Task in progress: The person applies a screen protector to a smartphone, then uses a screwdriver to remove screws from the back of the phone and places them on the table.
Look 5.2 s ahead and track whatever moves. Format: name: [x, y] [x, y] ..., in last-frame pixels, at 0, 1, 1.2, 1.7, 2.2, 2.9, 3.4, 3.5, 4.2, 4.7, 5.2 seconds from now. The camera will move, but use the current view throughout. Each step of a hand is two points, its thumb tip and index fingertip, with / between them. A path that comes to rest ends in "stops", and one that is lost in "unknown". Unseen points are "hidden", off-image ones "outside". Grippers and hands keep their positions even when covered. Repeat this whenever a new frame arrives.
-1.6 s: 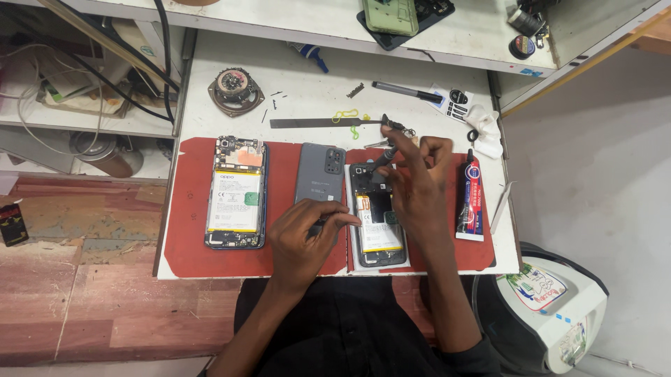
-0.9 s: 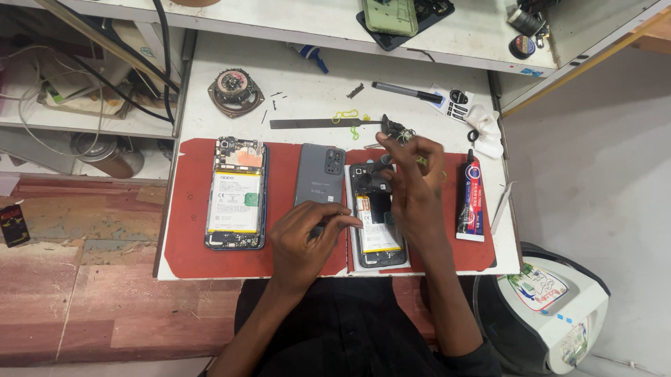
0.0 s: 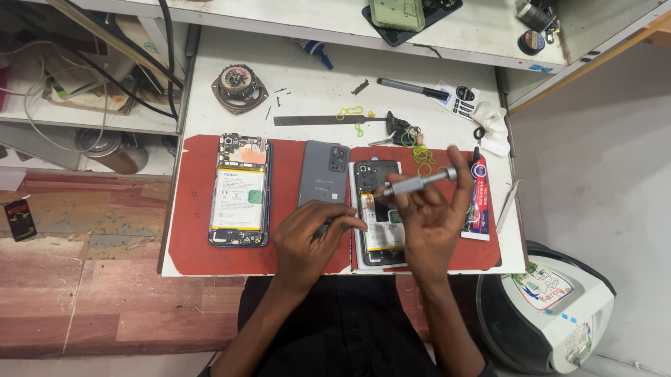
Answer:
silver precision screwdriver: [413, 184] [397, 206] [399, 204] [402, 143] [399, 142] [399, 143] [398, 144] [397, 143] [378, 149] stops
right hand: [399, 193]/[450, 151] [382, 215]/[433, 176] [384, 213]/[434, 171] [394, 147]/[422, 110] [388, 148]/[419, 110] [389, 150]/[419, 111] [387, 152]/[423, 112] [386, 154]/[419, 110] [380, 159]/[380, 125] [376, 157]/[374, 121] [380, 158]/[373, 125]

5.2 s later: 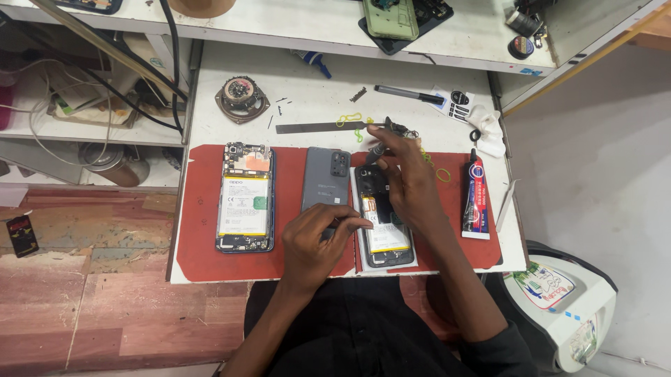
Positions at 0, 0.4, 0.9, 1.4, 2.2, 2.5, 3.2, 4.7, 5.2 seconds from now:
silver precision screwdriver: [375, 153] [379, 150] [379, 149] [377, 153] [408, 215] [405, 215] [403, 213] [409, 149] [410, 150]
right hand: [380, 161]/[373, 129] [373, 161]/[378, 124] [378, 159]/[379, 127] [374, 161]/[379, 126] [398, 222]/[448, 184] [394, 222]/[443, 187] [391, 221]/[440, 185] [400, 152]/[428, 116] [398, 154]/[430, 118]

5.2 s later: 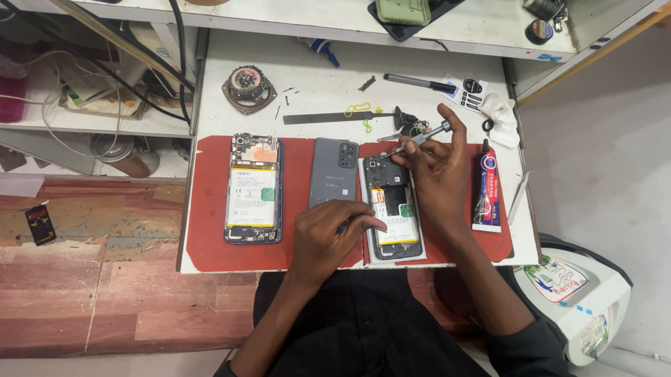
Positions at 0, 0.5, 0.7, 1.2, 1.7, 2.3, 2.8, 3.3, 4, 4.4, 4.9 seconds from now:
silver precision screwdriver: [419, 139] [419, 139] [419, 139] [418, 139] [398, 134] [397, 136] [397, 136] [393, 140] [428, 163] [413, 206] [410, 204]
left hand: [377, 218]/[372, 216] [379, 219]/[372, 217] [380, 220]/[373, 216] [379, 220]/[372, 218] [377, 220]/[373, 218] [375, 219]/[368, 217] [376, 220]/[369, 218] [378, 221]/[369, 218] [363, 220]/[354, 215] stops
right hand: [407, 143]/[441, 106] [408, 143]/[442, 105] [408, 144]/[442, 107] [408, 142]/[440, 103] [395, 146]/[392, 111] [399, 147]/[393, 112] [404, 151]/[395, 113] [395, 153]/[390, 113] [416, 173]/[465, 124] [400, 217]/[450, 168] [396, 214]/[446, 167]

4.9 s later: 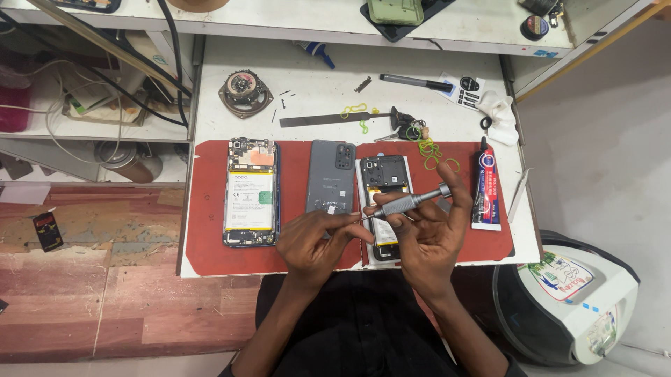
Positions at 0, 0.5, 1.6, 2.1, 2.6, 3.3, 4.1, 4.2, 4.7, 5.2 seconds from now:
silver precision screwdriver: [406, 203] [406, 205] [407, 201] [448, 138] [437, 141] [434, 142] [434, 143] [433, 143] [414, 148] [420, 148]
left hand: [357, 221]/[351, 215] [359, 221]/[350, 217] [358, 221]/[351, 212] [366, 214]/[355, 213] stops
right hand: [392, 214]/[441, 165] [394, 217]/[442, 167] [392, 212]/[437, 165] [437, 139]/[478, 102] [425, 144]/[461, 108] [421, 147]/[457, 109] [422, 148]/[457, 109] [422, 149]/[456, 109] [413, 154]/[416, 121] [417, 154]/[433, 118]

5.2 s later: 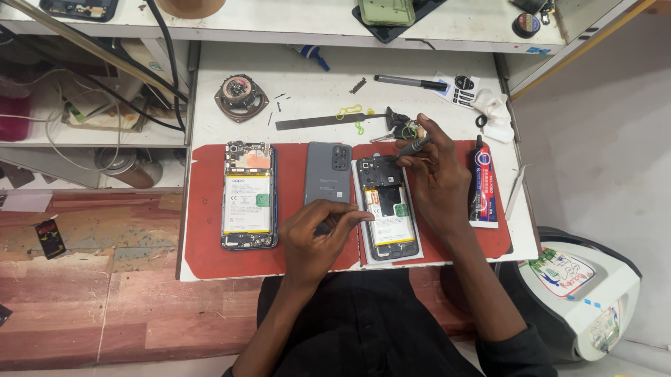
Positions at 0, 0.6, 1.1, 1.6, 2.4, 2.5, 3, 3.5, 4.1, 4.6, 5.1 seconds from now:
silver precision screwdriver: [414, 147] [421, 144] stops
left hand: [363, 212]/[354, 210] [370, 210]/[360, 208] [403, 194]/[387, 174] [403, 189]/[388, 158] [400, 189]/[388, 157] [400, 188]/[388, 159] stops
right hand: [411, 153]/[425, 117] [418, 152]/[440, 109] [417, 152]/[447, 111] [419, 151]/[456, 113] [417, 153]/[448, 113] stops

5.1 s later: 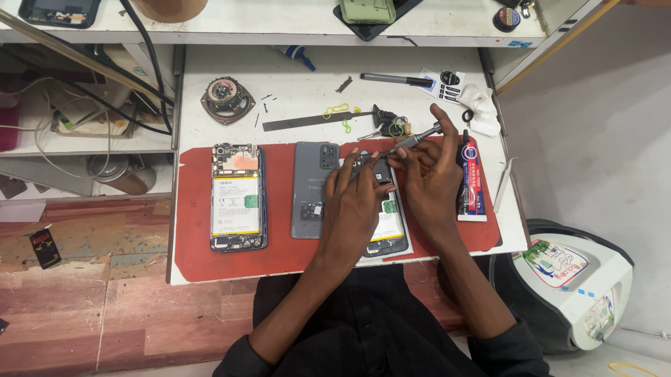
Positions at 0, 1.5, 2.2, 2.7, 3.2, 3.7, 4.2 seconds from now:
silver precision screwdriver: [413, 140] [403, 145] [397, 142] [394, 140] [387, 137] [391, 140] [394, 138]
left hand: [386, 186]/[374, 159] [379, 182]/[364, 176] [323, 188]/[323, 191] [328, 192]/[328, 197] [329, 193]/[327, 194] [334, 196]/[330, 191] [340, 198]/[332, 194]
right hand: [406, 147]/[434, 108] [399, 153]/[414, 114] [405, 152]/[401, 116] [403, 150]/[392, 117] [388, 150]/[385, 114] [402, 147]/[390, 114] [397, 146]/[396, 111]

